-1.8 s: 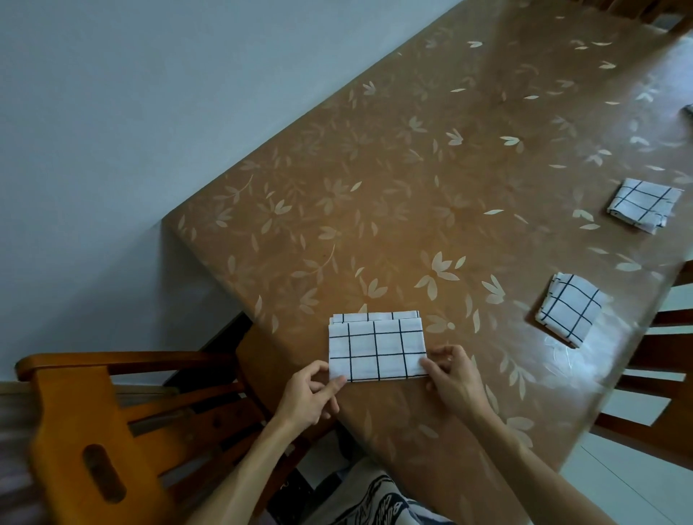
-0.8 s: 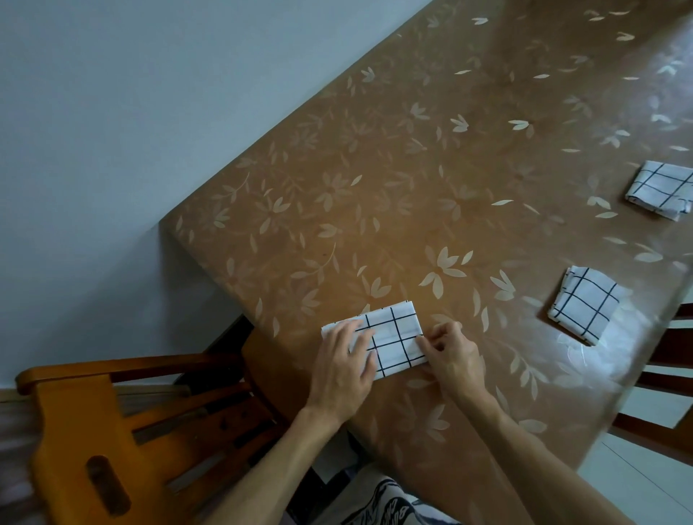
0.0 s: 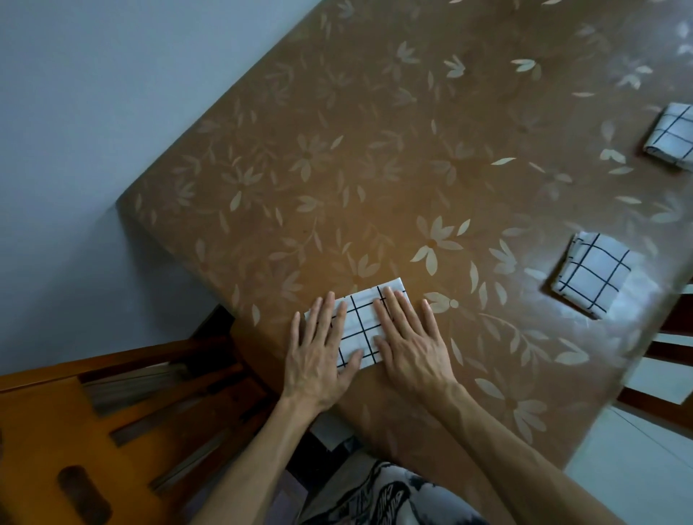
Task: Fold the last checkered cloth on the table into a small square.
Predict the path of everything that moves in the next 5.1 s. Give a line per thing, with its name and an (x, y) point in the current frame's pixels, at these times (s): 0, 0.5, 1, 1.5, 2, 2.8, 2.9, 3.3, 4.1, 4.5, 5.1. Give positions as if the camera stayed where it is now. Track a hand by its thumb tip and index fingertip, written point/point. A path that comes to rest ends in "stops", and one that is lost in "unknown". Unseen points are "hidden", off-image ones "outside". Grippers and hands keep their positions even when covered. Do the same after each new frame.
white checkered cloth: (360, 326) (362, 328) (369, 328) (369, 341) (365, 351) (380, 352) (380, 353) (377, 367) (362, 385) (350, 390) (287, 334)
left hand: (359, 346)/(338, 302) (361, 349)/(338, 302) (364, 305)/(339, 283) (360, 338)/(345, 336) (351, 346)/(337, 332) (359, 348)/(357, 335) (356, 346)/(356, 337) (334, 337)/(351, 354) (374, 381)/(370, 364) (354, 392)/(352, 377) (281, 322)/(278, 313)
right hand: (381, 336)/(384, 302) (379, 320)/(394, 281) (416, 339)/(434, 353) (386, 351)/(404, 342) (389, 357)/(395, 351) (407, 350)/(399, 338) (410, 348)/(398, 340) (421, 348)/(402, 355) (377, 310)/(394, 346) (359, 303)/(390, 348) (309, 248)/(338, 295)

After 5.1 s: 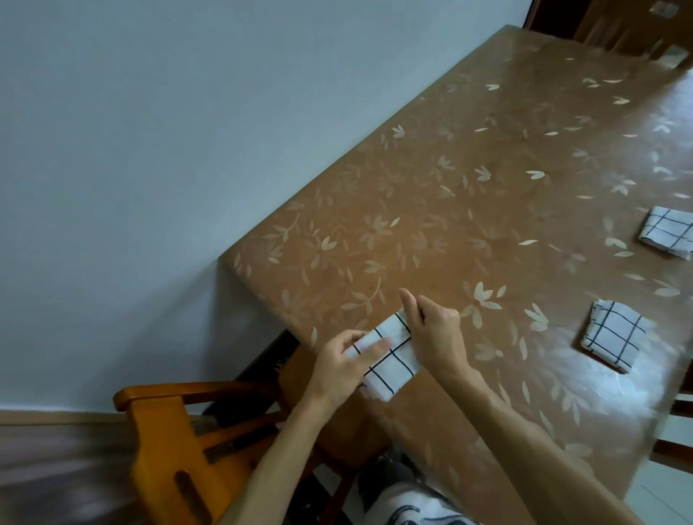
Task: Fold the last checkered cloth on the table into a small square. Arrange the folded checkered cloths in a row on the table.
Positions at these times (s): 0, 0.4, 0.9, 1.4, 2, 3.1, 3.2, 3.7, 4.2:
white checkered cloth: (388, 355) (387, 348) (437, 505) outside outside outside (681, 261) (656, 267) (655, 268)
left hand: (390, 343)/(379, 340) (343, 408)/(333, 376) (426, 469)/(414, 485) outside outside outside (681, 278)/(671, 291) (657, 288)/(652, 291) (622, 345)/(603, 349)
right hand: (403, 294)/(425, 328) (408, 285)/(428, 324) (456, 419)/(452, 417) outside outside outside outside (676, 260)/(664, 257) (667, 319)/(633, 309)

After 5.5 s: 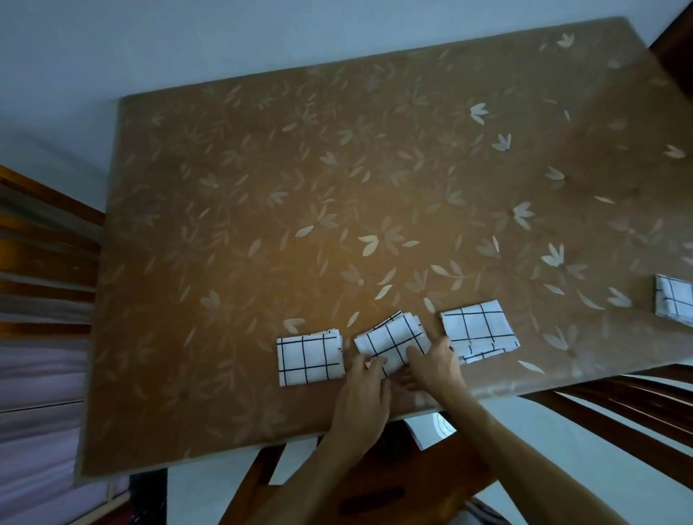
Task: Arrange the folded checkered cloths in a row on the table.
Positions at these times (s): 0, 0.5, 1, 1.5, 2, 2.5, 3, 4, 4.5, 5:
white checkered cloth: (310, 357) (310, 357) (313, 353) (318, 346) stops
white checkered cloth: (479, 330) (479, 330) (479, 330) (479, 330) (477, 329) (480, 322) (478, 336) (455, 332) stops
left hand: (387, 376)/(388, 355) (369, 370)/(373, 355) (305, 368)/(297, 353) (335, 360)/(338, 347) (479, 366)/(473, 345) (482, 345)/(464, 342) (452, 334)/(443, 328) (456, 377)/(462, 347) (446, 354)/(445, 324) (420, 367)/(421, 341)
right hand: (414, 351)/(430, 351) (417, 342)/(430, 339) (338, 364)/(343, 332) (380, 346)/(373, 340) (500, 333)/(511, 335) (512, 299)/(510, 294) (496, 314)/(499, 310) (476, 346)/(467, 312) (485, 361)/(468, 327) (489, 355)/(468, 327)

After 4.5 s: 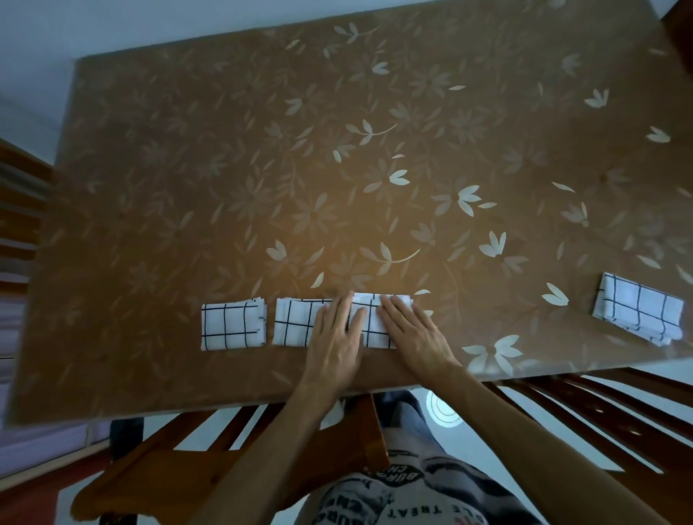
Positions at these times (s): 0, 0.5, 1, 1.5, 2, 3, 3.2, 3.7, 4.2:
white checkered cloth: (638, 308) (638, 308) (638, 308) (630, 309) (526, 334) (468, 324) (451, 324) (451, 323) (460, 326)
left hand: (355, 340)/(358, 310) (327, 350)/(332, 324) (500, 339)/(512, 319) (624, 338)/(634, 314) (525, 333)/(512, 333) (438, 352)/(445, 330) (420, 350)/(431, 327) (425, 348)/(442, 308) (432, 325)/(441, 311)
right hand: (402, 350)/(388, 314) (400, 344)/(384, 314) (543, 323)/(538, 307) (671, 329)/(668, 319) (550, 328)/(528, 308) (492, 339)/(502, 328) (474, 336)/(483, 323) (461, 355)/(455, 318) (477, 320)/(487, 317)

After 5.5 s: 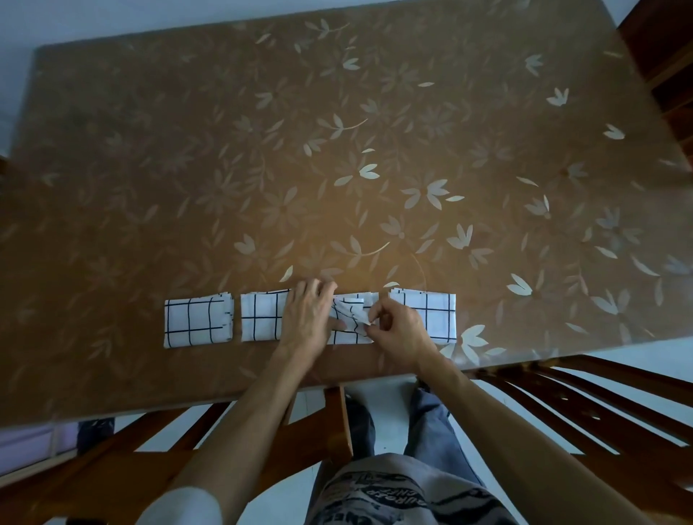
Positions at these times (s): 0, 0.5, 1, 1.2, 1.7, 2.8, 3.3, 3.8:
white checkered cloth: (349, 318) (350, 318) (349, 316) (347, 315) (344, 315) (362, 411) (356, 361) (355, 326)
left hand: (324, 321)/(332, 284) (348, 323)/(329, 287) (325, 337)/(341, 316) (332, 340)/(337, 311) (340, 320)/(326, 283) (330, 459)/(326, 439) (324, 380)/(336, 381) (335, 339)/(333, 327)
right hand: (370, 329)/(370, 319) (362, 308)/(375, 303) (379, 301)/(379, 291) (362, 343)/(351, 308) (362, 329)/(354, 293) (410, 465)/(398, 443) (395, 407)/(387, 371) (381, 365)/(381, 338)

